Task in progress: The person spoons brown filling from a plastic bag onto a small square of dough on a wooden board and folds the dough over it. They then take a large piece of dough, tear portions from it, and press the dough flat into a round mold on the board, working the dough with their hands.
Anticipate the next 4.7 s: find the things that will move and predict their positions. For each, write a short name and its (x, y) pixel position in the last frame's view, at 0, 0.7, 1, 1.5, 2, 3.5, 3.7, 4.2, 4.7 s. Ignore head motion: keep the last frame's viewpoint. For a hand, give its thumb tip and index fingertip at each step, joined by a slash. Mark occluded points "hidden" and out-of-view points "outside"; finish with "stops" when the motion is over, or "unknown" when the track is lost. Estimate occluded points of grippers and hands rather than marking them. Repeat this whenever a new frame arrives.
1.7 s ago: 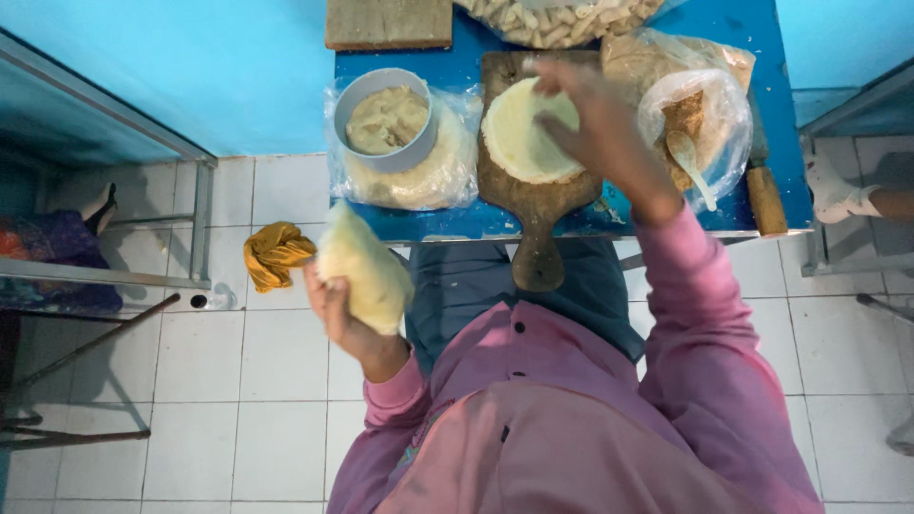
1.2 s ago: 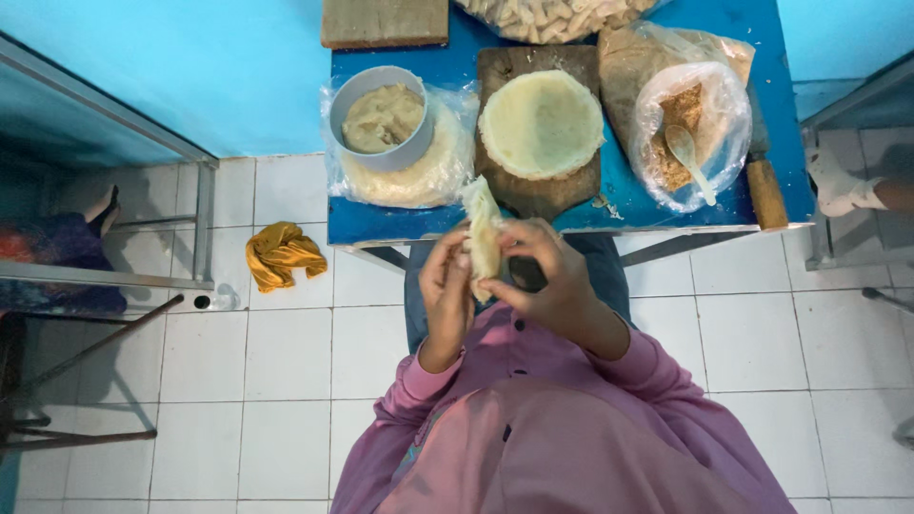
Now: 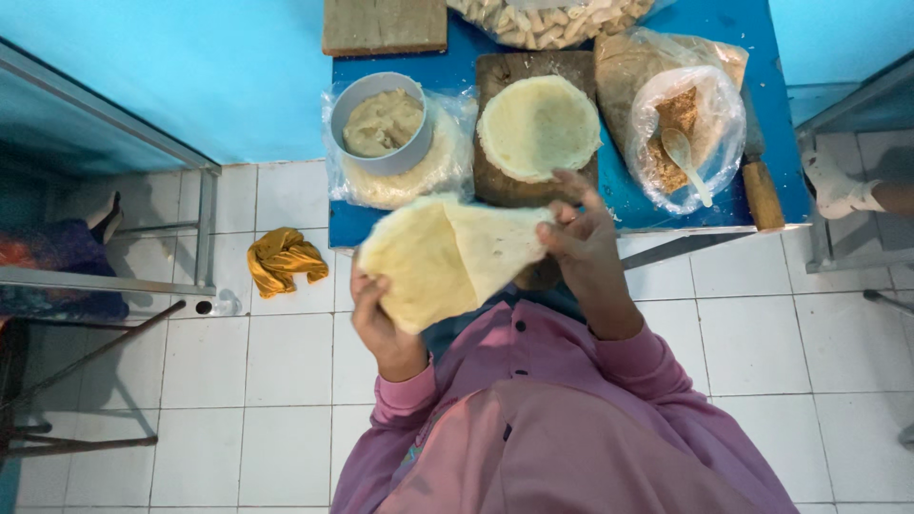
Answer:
folded bunch of thin dough wrappers: (417, 266) (347, 278) (342, 277) (348, 274) (348, 273) (491, 211) (486, 212) (494, 203) (468, 192)
thin round dough wrapper: (500, 243) (557, 20) (537, 125) (527, 131) (531, 135) (539, 128) stops
left hand: (381, 283)/(379, 249) (309, 300)/(301, 252) (311, 297)/(298, 252) (315, 293)/(307, 245) (317, 291)/(306, 244) (471, 237)/(475, 232) (468, 238)/(472, 229) (511, 255)/(495, 215) (467, 232)/(439, 195)
right hand: (541, 230)/(560, 171) (579, 56)/(585, 32) (534, 164)/(530, 126) (519, 112)/(513, 66) (501, 101)/(487, 61) (487, 258)/(509, 222) (500, 246)/(523, 206) (512, 209)/(529, 167) (475, 254)/(493, 221)

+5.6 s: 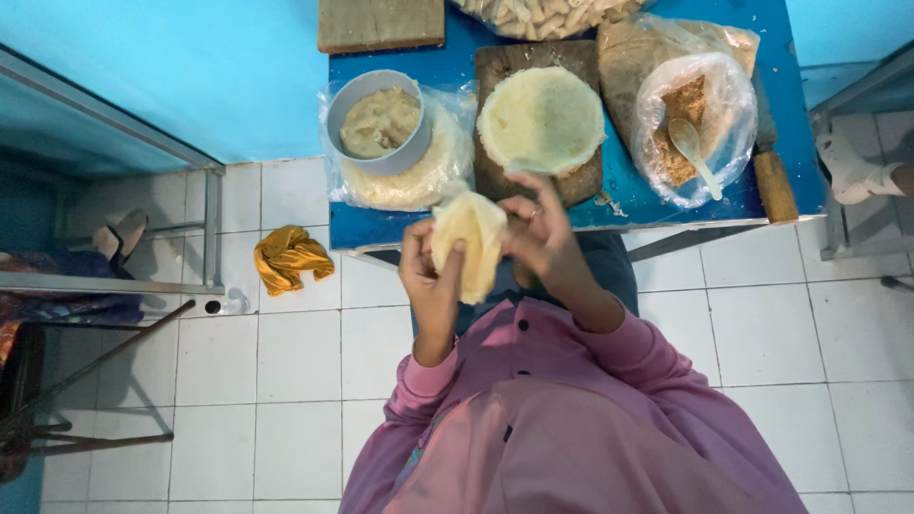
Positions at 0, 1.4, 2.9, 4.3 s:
folded bunch of thin dough wrappers: (467, 244) (340, 283) (360, 272) (371, 266)
thin round dough wrapper: hidden (587, 169) (532, 118) (534, 120)
left hand: (459, 243)/(442, 228) (316, 289)/(326, 256) (332, 272)/(335, 240) (339, 265)/(344, 231)
right hand: (501, 237)/(516, 171) (639, 119)/(672, 55) (557, 122)/(536, 81) (555, 113)/(542, 75)

